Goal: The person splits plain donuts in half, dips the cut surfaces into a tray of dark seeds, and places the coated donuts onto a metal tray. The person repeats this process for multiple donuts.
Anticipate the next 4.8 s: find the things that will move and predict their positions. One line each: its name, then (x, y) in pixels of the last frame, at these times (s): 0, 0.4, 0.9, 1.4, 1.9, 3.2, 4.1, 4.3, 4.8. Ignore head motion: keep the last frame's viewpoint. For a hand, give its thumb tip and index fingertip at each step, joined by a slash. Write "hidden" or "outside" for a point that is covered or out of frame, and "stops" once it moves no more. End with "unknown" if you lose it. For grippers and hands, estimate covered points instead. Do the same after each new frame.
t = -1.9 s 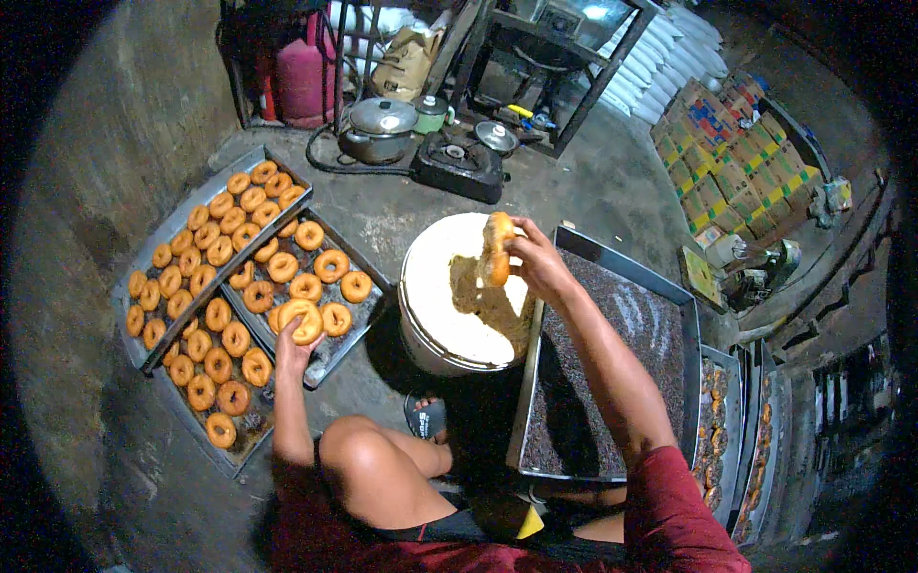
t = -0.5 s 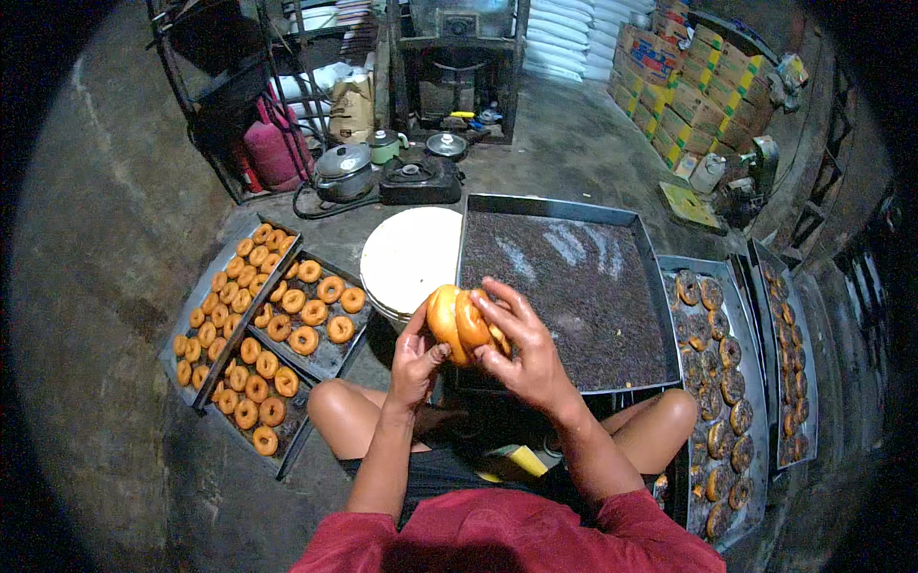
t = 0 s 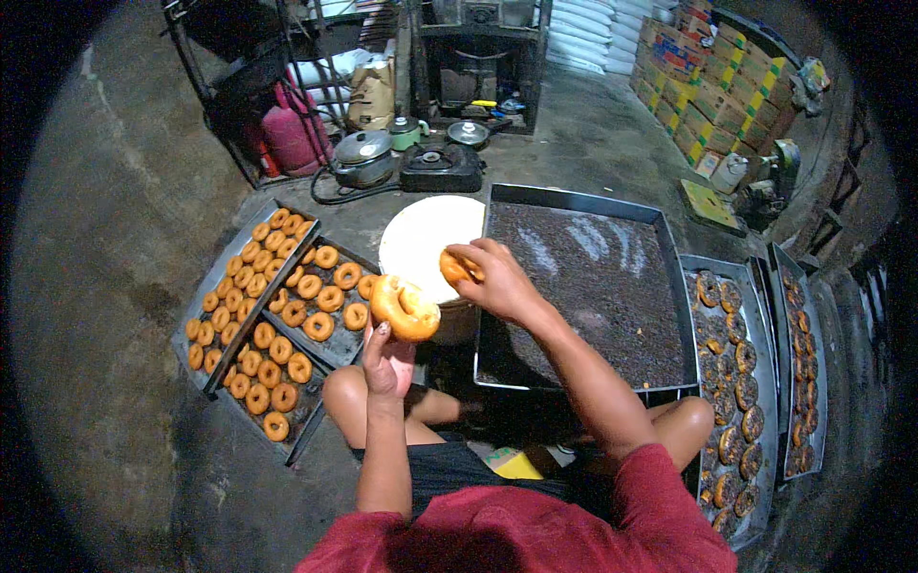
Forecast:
ring donut: (459, 266) (485, 210) (515, 249) (535, 294) (545, 348) (761, 379) (687, 539) hidden hidden
ring donut: (404, 308) (439, 250) (445, 256) (495, 277) (508, 317) (629, 294) (630, 299) (617, 262) (325, 239)
left hand: (390, 324)/(387, 290) (442, 267)/(437, 236) (427, 253)/(438, 229) (488, 295)/(483, 258) (505, 336)/(494, 289) (626, 306)/(628, 302) (617, 304)/(623, 294) (603, 255)/(607, 255) (312, 252)/(322, 245)
right hand: (464, 282)/(456, 249) (498, 209)/(498, 185) (508, 265)/(517, 225) (534, 300)/(534, 258) (547, 358)/(544, 347) (765, 397)/(769, 386) (730, 518)/(728, 522) (755, 472)/(756, 466) (655, 339)/(651, 328)

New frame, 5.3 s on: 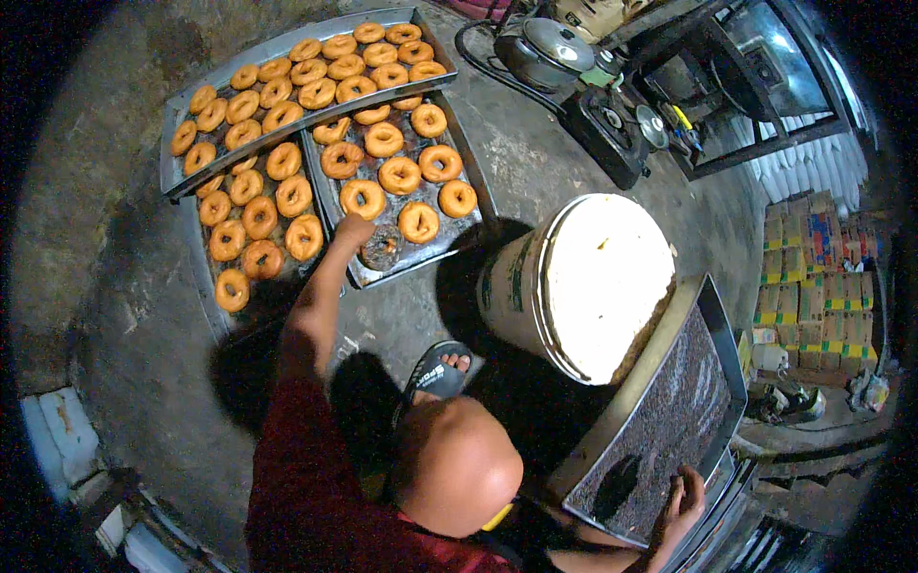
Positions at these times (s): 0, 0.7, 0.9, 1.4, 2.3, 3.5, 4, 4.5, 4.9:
metal tray of plain donuts: (298, 89) (345, 121) (311, 146) (330, 73) outside outside outside outside (660, 561)
ring donut: hidden hidden hidden hidden (730, 494) (730, 494) (730, 494) (730, 494) (727, 475)
left hand: (373, 220)/(373, 224) (329, 180)/(315, 175) (285, 215)/(293, 211) (222, 111)/(243, 103) (771, 462)/(765, 419) (683, 488)/(684, 483) (686, 495)/(686, 489) (683, 512)/(712, 490) (671, 540)/(692, 527)
right hand: (681, 482)/(684, 471) (680, 477)/(683, 469) (694, 477)/(697, 469) (657, 501)/(664, 494) outside outside outside outside (726, 477)/(735, 476)

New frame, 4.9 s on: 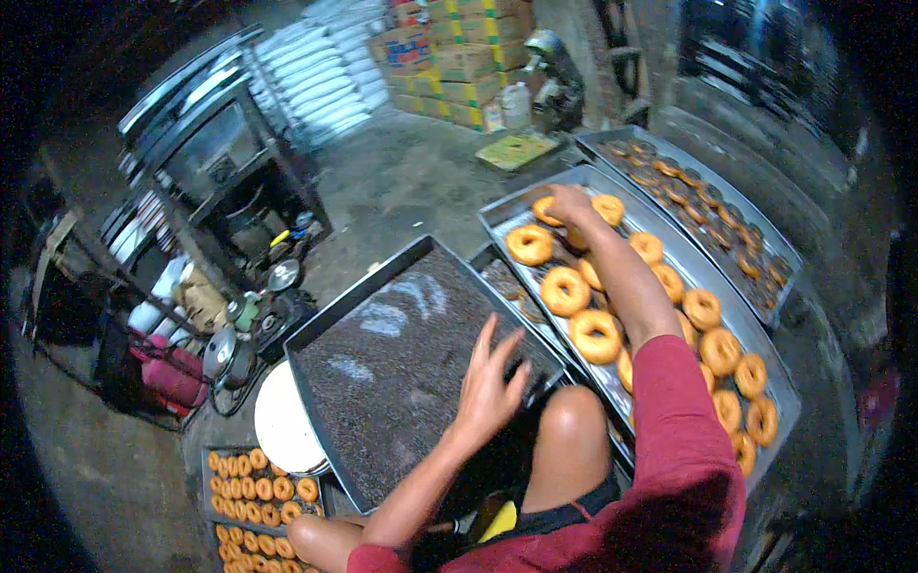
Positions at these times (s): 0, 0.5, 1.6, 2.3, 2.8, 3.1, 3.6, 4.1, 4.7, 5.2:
ring donut: (529, 245) (519, 238) (245, 451) (269, 436) (267, 440) (266, 441) (260, 446) (276, 445) (287, 446) (251, 462)
ring donut: (548, 211) hidden (266, 436) (295, 427) (293, 431) (292, 433) (285, 437) (306, 432) (318, 431) (273, 414)
left hand: (527, 366)/(518, 331) (426, 412)/(419, 390) (273, 438)/(240, 428) (303, 432)/(267, 407) (298, 436)/(268, 409) (296, 437)/(267, 412) (289, 441)/(260, 417) (298, 439)/(303, 414) (284, 434)/(306, 407) (242, 467)/(257, 438)
right hand: (548, 214)/(556, 191) (529, 258)/(519, 214) (345, 431)/(344, 418) (435, 352)/(450, 328) (461, 374)/(480, 350) (487, 395)/(502, 380) (427, 378)/(432, 368) (368, 388)/(356, 356) (321, 405)/(306, 394) (279, 420)/(262, 390)

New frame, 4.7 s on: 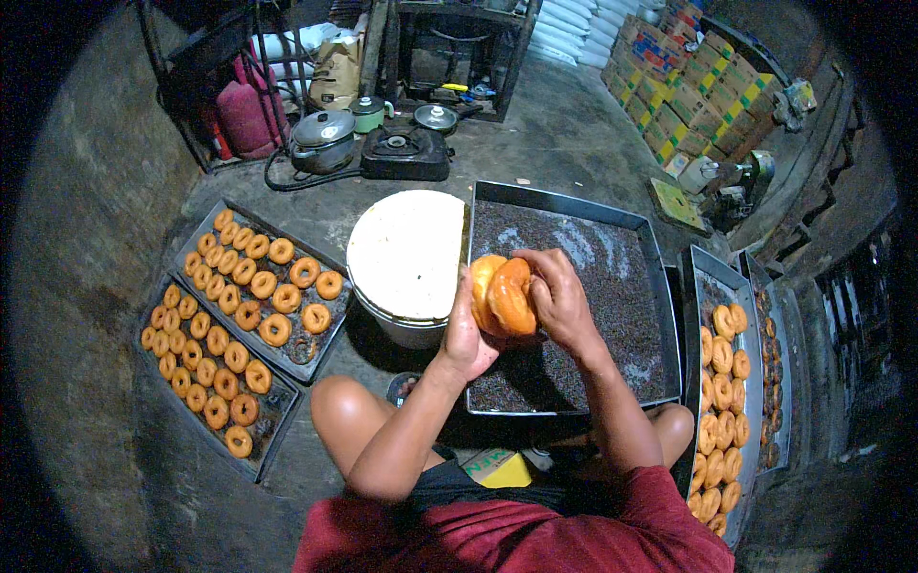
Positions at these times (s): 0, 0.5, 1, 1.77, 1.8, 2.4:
ring donut: (486, 291) (396, 268) (398, 221) (466, 273) (479, 280) (513, 309)
ring donut: (514, 298) (441, 236) (452, 213) (516, 295) (532, 289) (572, 304)
left hand: (457, 269)/(506, 264) (355, 262)/(393, 243) (402, 237)/(384, 203) (452, 259)/(473, 248) (460, 263)/(480, 253) (516, 310)/(505, 273)
right hand: (540, 278)/(525, 254) (438, 246)/(438, 202) (448, 215)/(447, 193) (510, 312)/(521, 255) (521, 310)/(534, 255) (566, 317)/(576, 291)

